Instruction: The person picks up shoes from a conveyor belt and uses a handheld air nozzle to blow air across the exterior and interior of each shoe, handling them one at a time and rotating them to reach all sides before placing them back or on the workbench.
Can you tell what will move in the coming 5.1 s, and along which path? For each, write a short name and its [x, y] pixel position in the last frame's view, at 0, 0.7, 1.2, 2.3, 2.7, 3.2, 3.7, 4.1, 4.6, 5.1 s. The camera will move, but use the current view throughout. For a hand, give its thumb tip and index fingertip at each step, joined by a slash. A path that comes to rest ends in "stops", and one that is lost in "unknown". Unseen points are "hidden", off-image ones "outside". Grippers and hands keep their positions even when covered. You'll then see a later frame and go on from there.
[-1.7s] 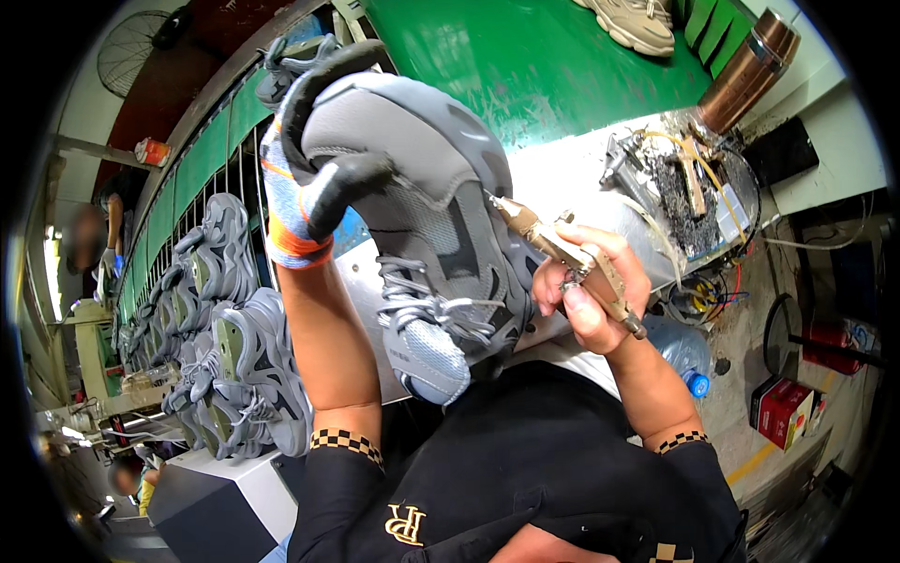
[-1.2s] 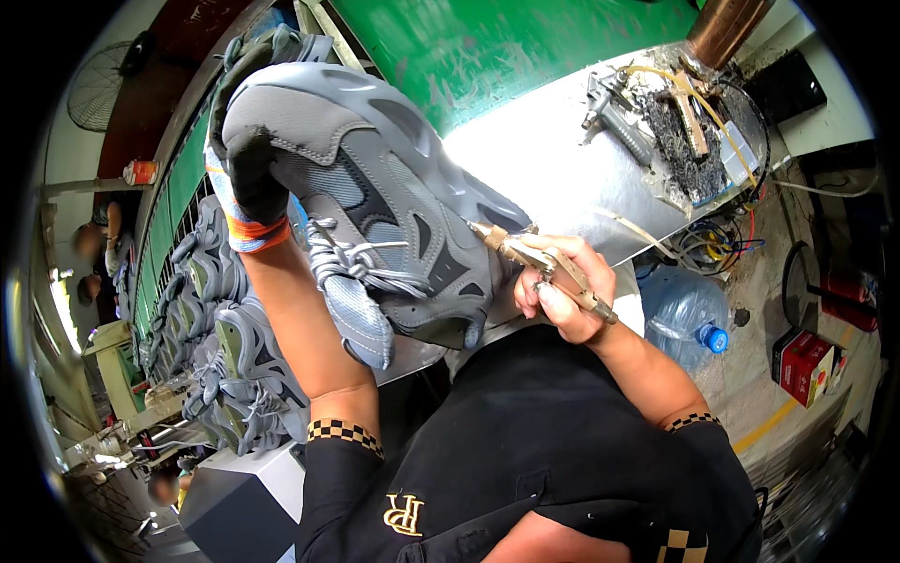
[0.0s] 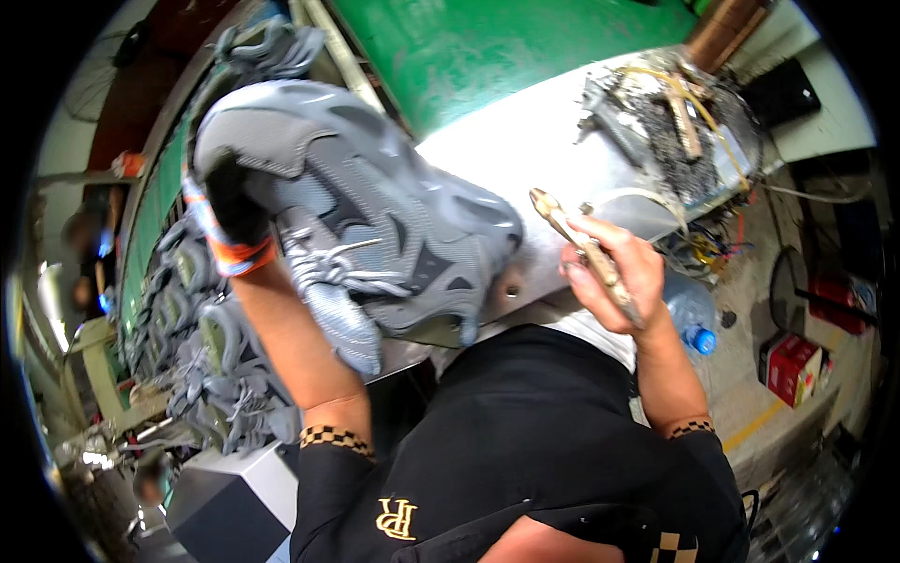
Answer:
brass air nozzle gun: [588, 256] [542, 271] [537, 270] [473, 267] [506, 291] [578, 301] [576, 314] [636, 208] [625, 195] [653, 190]
grey sneaker: [359, 218] [350, 226] [356, 242] [375, 279] [384, 278] [396, 277] [399, 273] [394, 257] [396, 30] outside
left hand: [196, 175]/[201, 142] [196, 177]/[208, 142] [203, 207]/[216, 172] [388, 372]/[435, 355] [397, 354]/[452, 340] [452, 313]/[519, 314] [472, 253]/[548, 271] [394, 362]/[351, 278] [335, 37]/[344, 28] [222, 92]/[202, 97]
right hand: [579, 261]/[575, 218] [534, 291]/[516, 243] [531, 287]/[511, 249] [459, 284]/[444, 255] [496, 307]/[478, 277] [564, 320]/[549, 293] [561, 329]/[565, 279] [621, 225]/[616, 183] [619, 208]/[617, 167] [643, 205]/[658, 176]

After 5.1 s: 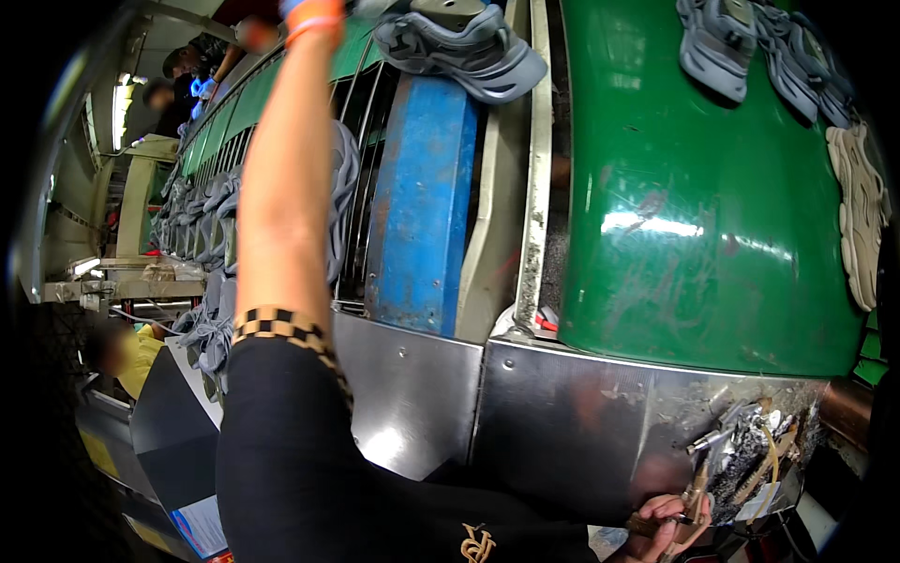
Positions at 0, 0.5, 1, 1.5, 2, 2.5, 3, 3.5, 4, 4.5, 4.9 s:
brass air nozzle gun: [689, 510] [703, 488] [662, 531] outside outside [564, 536] [557, 530] [558, 513] [527, 481] [541, 476] [557, 507]
grey sneaker: [337, 197] [299, 212] outside outside [497, 495] [501, 406] [485, 368] [454, 344] [424, 373] [456, 391] [472, 394]
left hand: [398, 41]/[372, 28] [330, 155]/[310, 94] [254, 562]/[120, 447] outside [438, 453]/[509, 303] [415, 315]/[460, 210] [390, 289]/[423, 216] [351, 294]/[376, 250] [341, 439]/[369, 421] [408, 475]/[455, 470] [440, 476]/[495, 479]
right hand: [672, 516]/[703, 499] [703, 485]/[719, 458] [649, 539]/[685, 508] outside outside/[613, 557] [547, 534]/[575, 521] [541, 528]/[563, 514] [543, 517]/[560, 492] [512, 486]/[536, 455] [524, 485]/[539, 456] [538, 517]/[541, 489]

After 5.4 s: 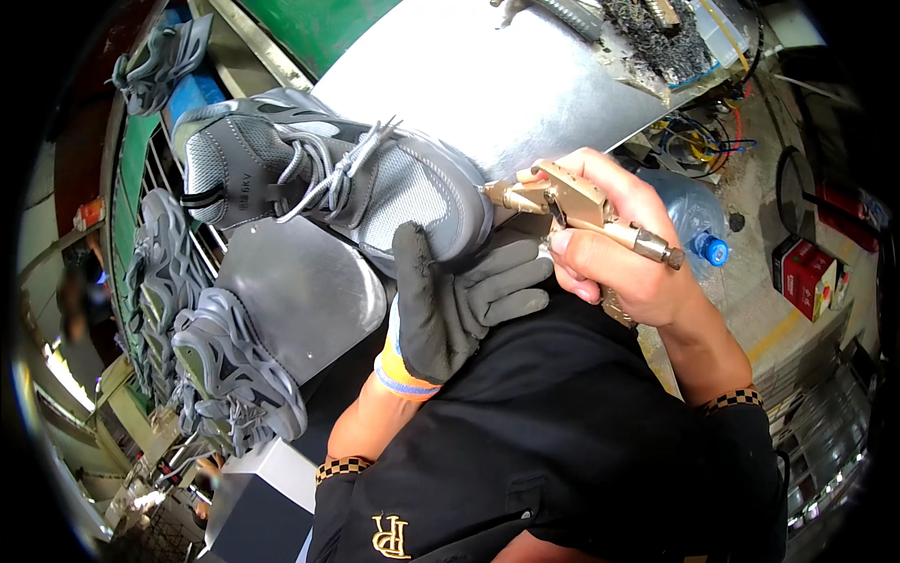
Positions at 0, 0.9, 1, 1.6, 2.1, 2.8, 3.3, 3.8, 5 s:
brass air nozzle gun: [579, 205] [580, 89] [567, 47] [576, 24] [634, 30] [605, 21] outside outside [473, 107]
grey sneaker: [337, 176] [361, 72] [361, 72] outside hidden hidden hidden hidden hidden
grey sneaker: [166, 253] [166, 253] [166, 253] [166, 253] [178, 176] hidden [227, 94] [181, 16] [254, 36]
left hand: [387, 219]/[509, 212] [460, 165]/[435, 107] [318, 162]/[296, 98] unknown
right hand: [561, 237]/[539, 203] [570, 107]/[566, 61] [543, 59]/[537, 25] [571, 47]/[574, 11] [616, 36]/outside [587, 24]/outside unknown

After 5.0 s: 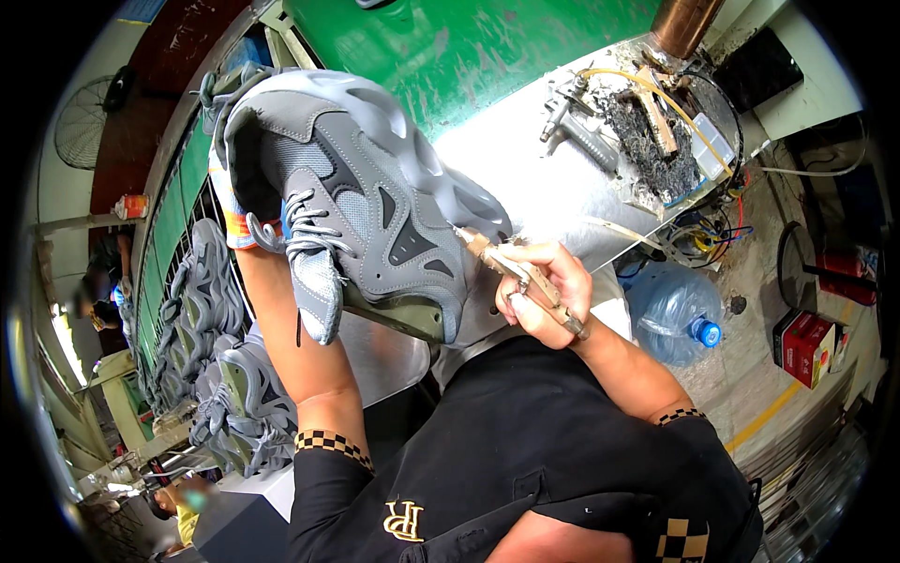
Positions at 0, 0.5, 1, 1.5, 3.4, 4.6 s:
brass air nozzle gun: [523, 277] [522, 270] [451, 275] [460, 273] [592, 272] [654, 218]
grey sneaker: [373, 211] [368, 237] [368, 292] [390, 288] outside outside
left hand: [273, 113]/[291, 80] [235, 181]/[269, 153] [310, 377]/[326, 357] [369, 388]/[419, 367] [500, 365]/[488, 302] [302, 430]/[291, 422]
right hand: [515, 294]/[503, 250] [512, 289]/[499, 251] [440, 291]/[430, 249] [449, 292]/[436, 254] [581, 295]/[574, 249] [642, 243]/[646, 189]

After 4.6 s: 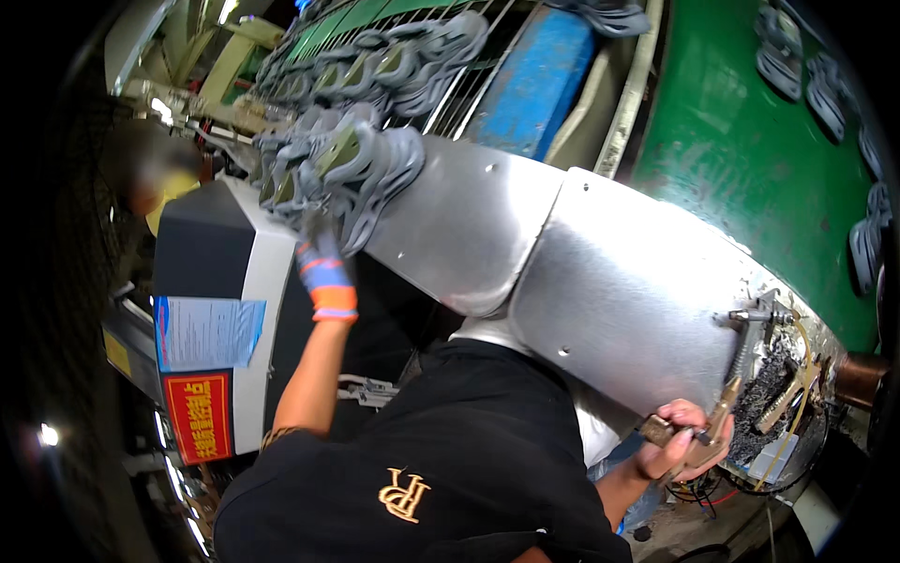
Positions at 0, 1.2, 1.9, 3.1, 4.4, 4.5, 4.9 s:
brass air nozzle gun: [707, 429] [639, 235] [605, 342] [585, 338] [541, 269] [540, 276] [553, 349]
grey sneaker: [368, 180] [526, 209] [558, 180] [526, 177] [482, 222] [484, 219] [491, 217]
left hand: [348, 227]/[347, 212] [514, 135]/[575, 15] [536, 56]/[581, 3] [477, 46]/[518, 27] [416, 278]/[460, 304] [423, 277]/[469, 309] [451, 274]/[501, 324]
right hand: [683, 431]/[727, 409] [582, 267]/[622, 142] [581, 344]/[626, 307] [564, 345]/[592, 308] [522, 277]/[536, 244] [522, 282]/[531, 254] [534, 352]/[542, 320]

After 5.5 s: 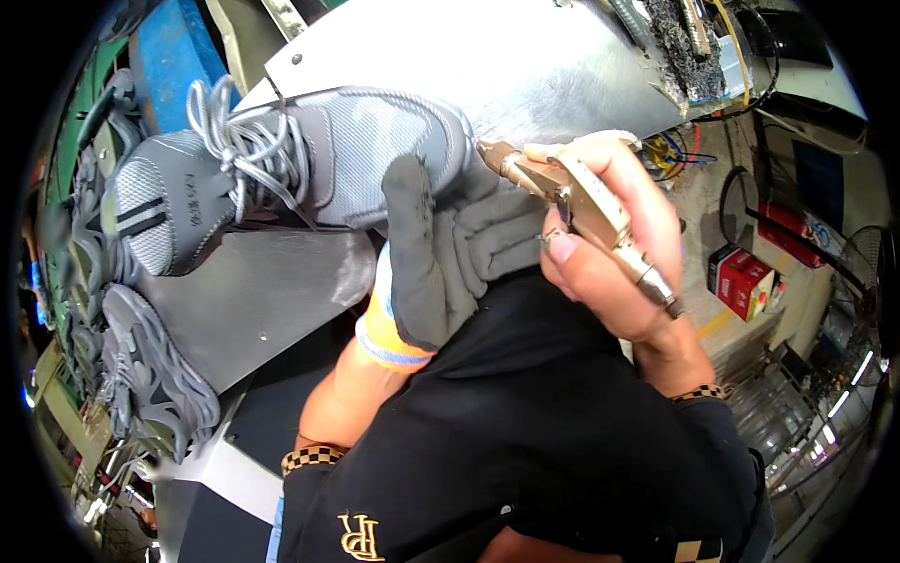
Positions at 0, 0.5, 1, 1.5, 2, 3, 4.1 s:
brass air nozzle gun: [588, 208] [600, 97] [608, 69] [611, 60] [629, 72] [649, 211] [426, 194]
grey sneaker: [288, 169] [230, 148] outside hidden hidden hidden hidden
grey sneaker: hidden [118, 131] [118, 131] [118, 131] [99, 199] [214, 177] [231, 155]
left hand: [361, 164]/[517, 167] [313, 339]/[245, 221] outside unknown
right hand: [557, 239]/[539, 167] [582, 116]/[564, 63] [597, 71]/[580, 34] [621, 76]/[604, 45] [622, 75]/[617, 39] [607, 255]/[602, 103] [417, 221]/[379, 149]

